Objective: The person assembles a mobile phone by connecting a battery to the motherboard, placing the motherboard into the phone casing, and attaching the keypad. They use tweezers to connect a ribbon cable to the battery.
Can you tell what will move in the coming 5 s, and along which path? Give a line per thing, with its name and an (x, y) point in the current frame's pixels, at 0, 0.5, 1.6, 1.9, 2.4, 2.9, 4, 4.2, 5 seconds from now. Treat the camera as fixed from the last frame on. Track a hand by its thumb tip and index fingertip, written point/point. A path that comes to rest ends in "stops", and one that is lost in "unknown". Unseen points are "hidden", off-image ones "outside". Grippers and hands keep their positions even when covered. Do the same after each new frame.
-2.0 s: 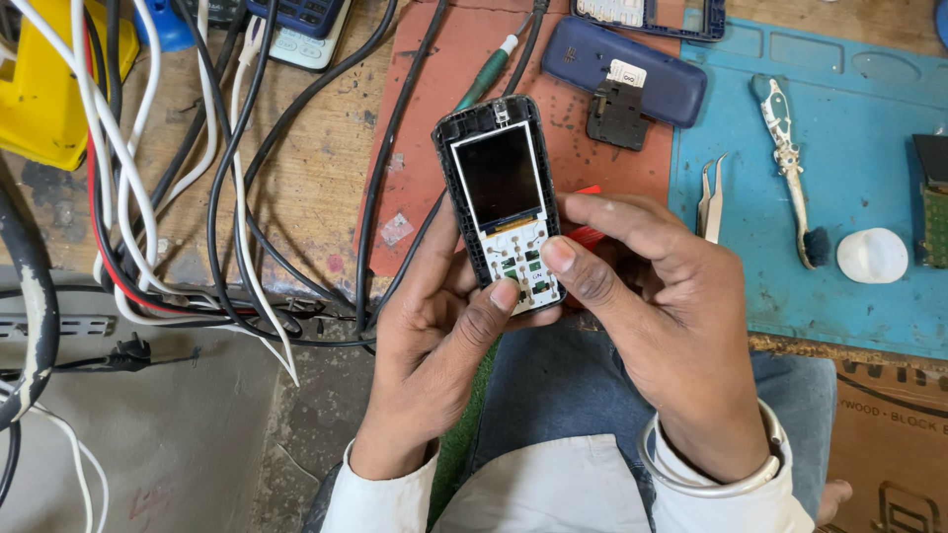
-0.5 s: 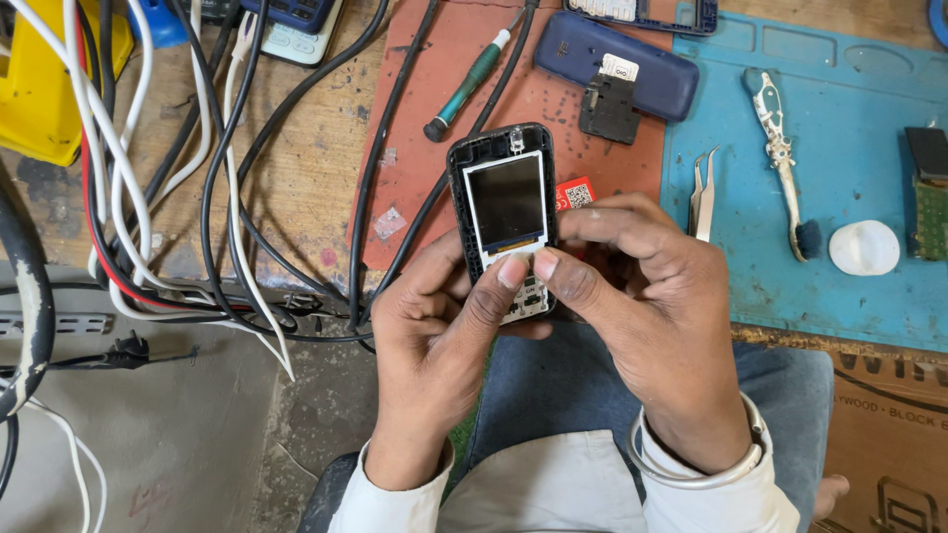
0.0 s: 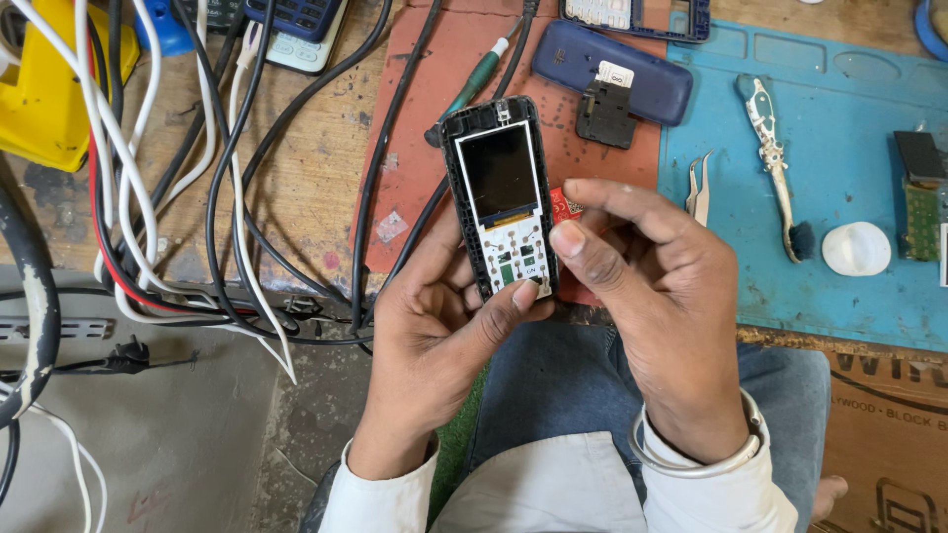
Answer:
opened phone body with screen and circuit board: (502, 204) (501, 209) (513, 220) (512, 217) (517, 221) (513, 228) (511, 237) (512, 238) (528, 260)
small black plastic cover plate: (606, 116) (606, 116) (606, 116) (607, 110) (598, 124) (504, 197) (493, 191) (491, 195) (522, 221)
left hand: (528, 292)/(493, 187) (510, 276)/(495, 187) (454, 254)/(493, 186) (460, 249)/(491, 180) (463, 252)/(490, 190) (463, 253)/(488, 194) (469, 249)/(494, 196) (469, 253)/(495, 198) (493, 266)/(505, 226)
right hand: (569, 234)/(570, 194) (636, 207)/(641, 181) (664, 170)/(690, 146) (612, 133)/(628, 64) (635, 138)/(651, 77) (539, 177)/(558, 147) (539, 172)/(562, 130) (536, 173)/(556, 134) (550, 212)/(550, 178)

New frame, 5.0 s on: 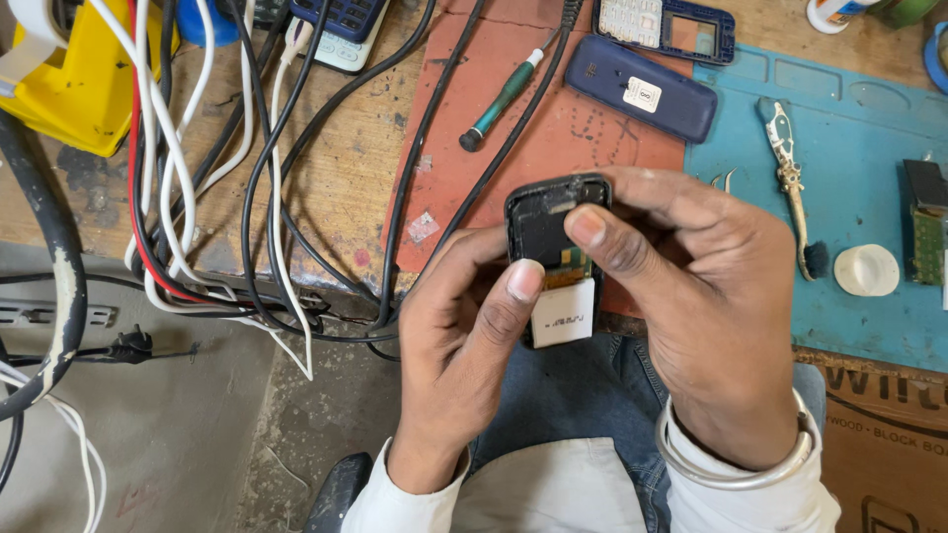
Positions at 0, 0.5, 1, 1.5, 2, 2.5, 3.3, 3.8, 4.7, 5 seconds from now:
opened phone body with screen and circuit board: (558, 266) (548, 301) (572, 304) (572, 331) (563, 322) (563, 303) (566, 294) (533, 264) (530, 238) (527, 243)
small black plastic cover plate: (557, 228) (544, 264) (580, 256) (577, 298) (564, 281) (558, 259) (528, 253) (479, 195) hidden hidden
left hand: (525, 270)/(535, 232) (520, 275)/(509, 258) (555, 292)/(542, 290) (551, 299)/(553, 260) (530, 289)/(529, 254) (537, 305)/(527, 276) (517, 293)/(522, 277) (448, 261)/(479, 240) (486, 250)/(487, 210) (472, 244)/(472, 199)
right hand: (585, 221)/(583, 188) (573, 261)/(583, 221) (605, 278)/(599, 220) (606, 318)/(603, 259) (603, 307)/(583, 267) (608, 318)/(597, 273) (676, 342)/(641, 296) (719, 325)/(653, 283) (554, 359)/(646, 234) (605, 280)/(650, 216)

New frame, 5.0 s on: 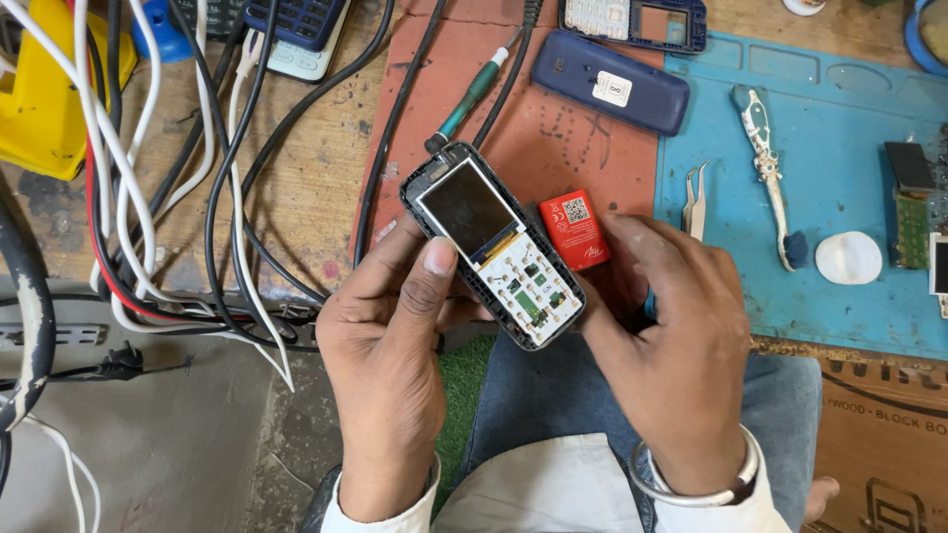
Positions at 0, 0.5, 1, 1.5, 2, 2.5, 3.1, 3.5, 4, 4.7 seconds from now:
opened phone body with screen and circuit board: (495, 246) (502, 247) (519, 278) (485, 310) (520, 192) (516, 207) stops
red phone battery: (573, 230) (623, 192) (623, 192) (623, 192) (673, 201) (636, 263) (583, 276) (589, 268) (588, 266) (589, 277)
curved metal tweezers: (693, 216) (693, 216) (693, 216) (693, 216) (693, 216) (693, 216) (739, 246) (773, 292) (716, 303) (714, 314)
left hand: (438, 249)/(440, 203) (451, 251)/(441, 202) (477, 264)/(461, 253) (500, 294)/(464, 304) (552, 212)/(515, 175) (602, 299)/(627, 233) (563, 297)/(564, 258) (559, 289)/(567, 249) (554, 290)/(570, 245) (580, 292)/(587, 257)
right hand: (579, 278)/(619, 212) (581, 279)/(605, 230) (564, 324)/(587, 255) (628, 223)/(677, 159) (688, 205)/(709, 146) (681, 284)/(731, 212) (747, 257)/(789, 201) (749, 262)/(780, 213) (637, 295)/(657, 270) (640, 300)/(658, 287)

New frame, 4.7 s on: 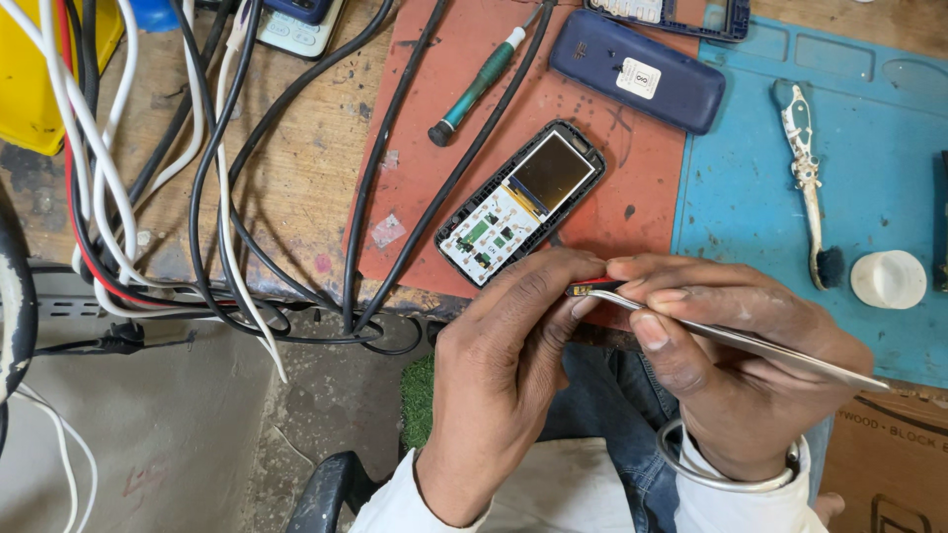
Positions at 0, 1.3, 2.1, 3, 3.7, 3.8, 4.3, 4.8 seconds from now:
curved metal tweezers: (733, 339) (722, 348) (715, 352) (717, 351) (721, 350) (716, 347) (724, 349) (719, 358)
right hand: (650, 314)/(672, 302) (644, 327)/(673, 311) (635, 324)/(668, 325) (634, 318)/(663, 323) stops

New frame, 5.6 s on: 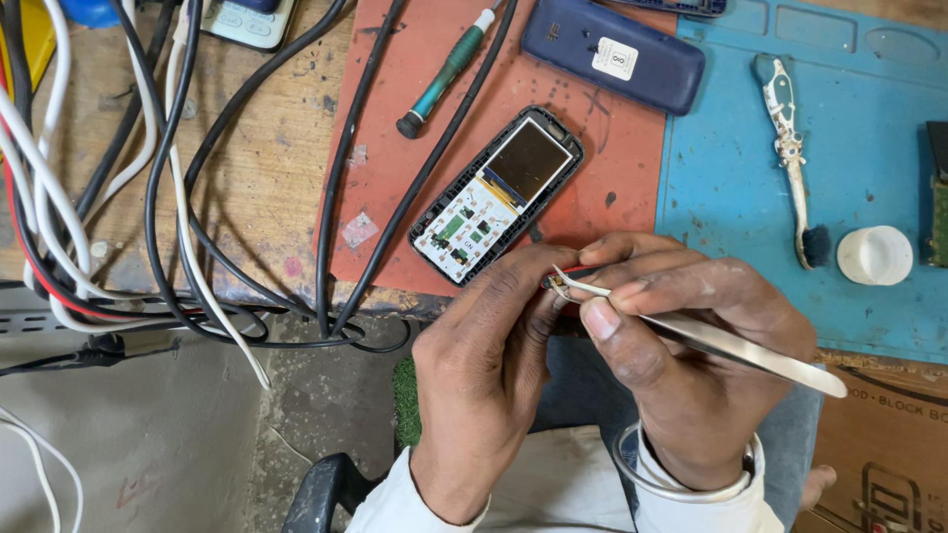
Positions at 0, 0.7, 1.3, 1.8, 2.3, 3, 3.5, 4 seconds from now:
curved metal tweezers: (699, 336) (708, 341) (711, 340) (716, 327) (712, 340) (712, 333) (758, 343) (705, 389)
right hand: (612, 308)/(639, 306) (621, 310)/(639, 308) (622, 306)/(642, 304) (621, 304)/(643, 302) (619, 309)/(638, 306) (617, 302)/(635, 300) (674, 293)/(710, 282) (622, 346)/(649, 328)

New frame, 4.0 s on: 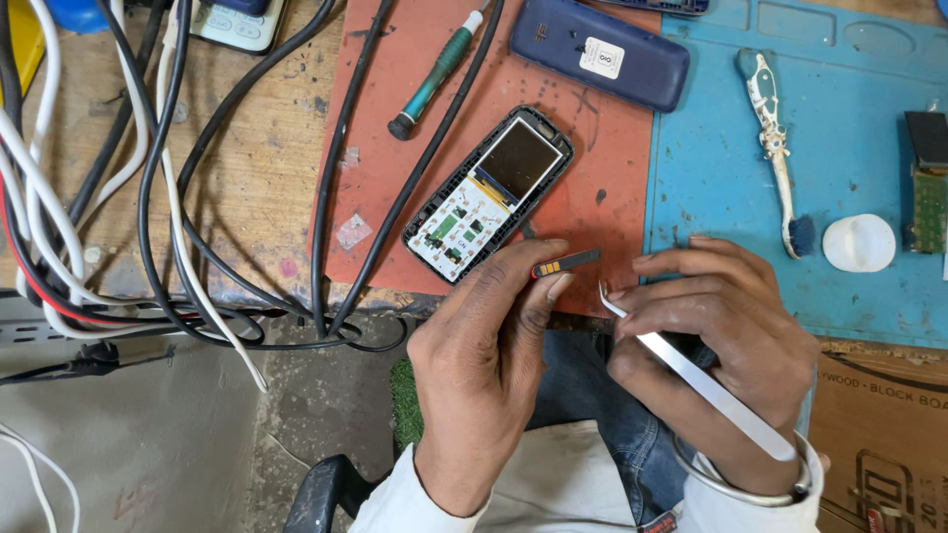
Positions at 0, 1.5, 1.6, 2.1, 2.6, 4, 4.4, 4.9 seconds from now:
curved metal tweezers: (696, 378) (703, 399) (759, 386) (699, 372) (700, 394) (703, 398) (781, 289) (752, 187)
right hand: (615, 338)/(641, 320) (639, 374)/(643, 326) (647, 352)/(658, 305) (621, 334)/(659, 289) (589, 350)/(641, 300) (585, 319)/(638, 296) (737, 280)/(760, 223) (718, 239)/(700, 211)

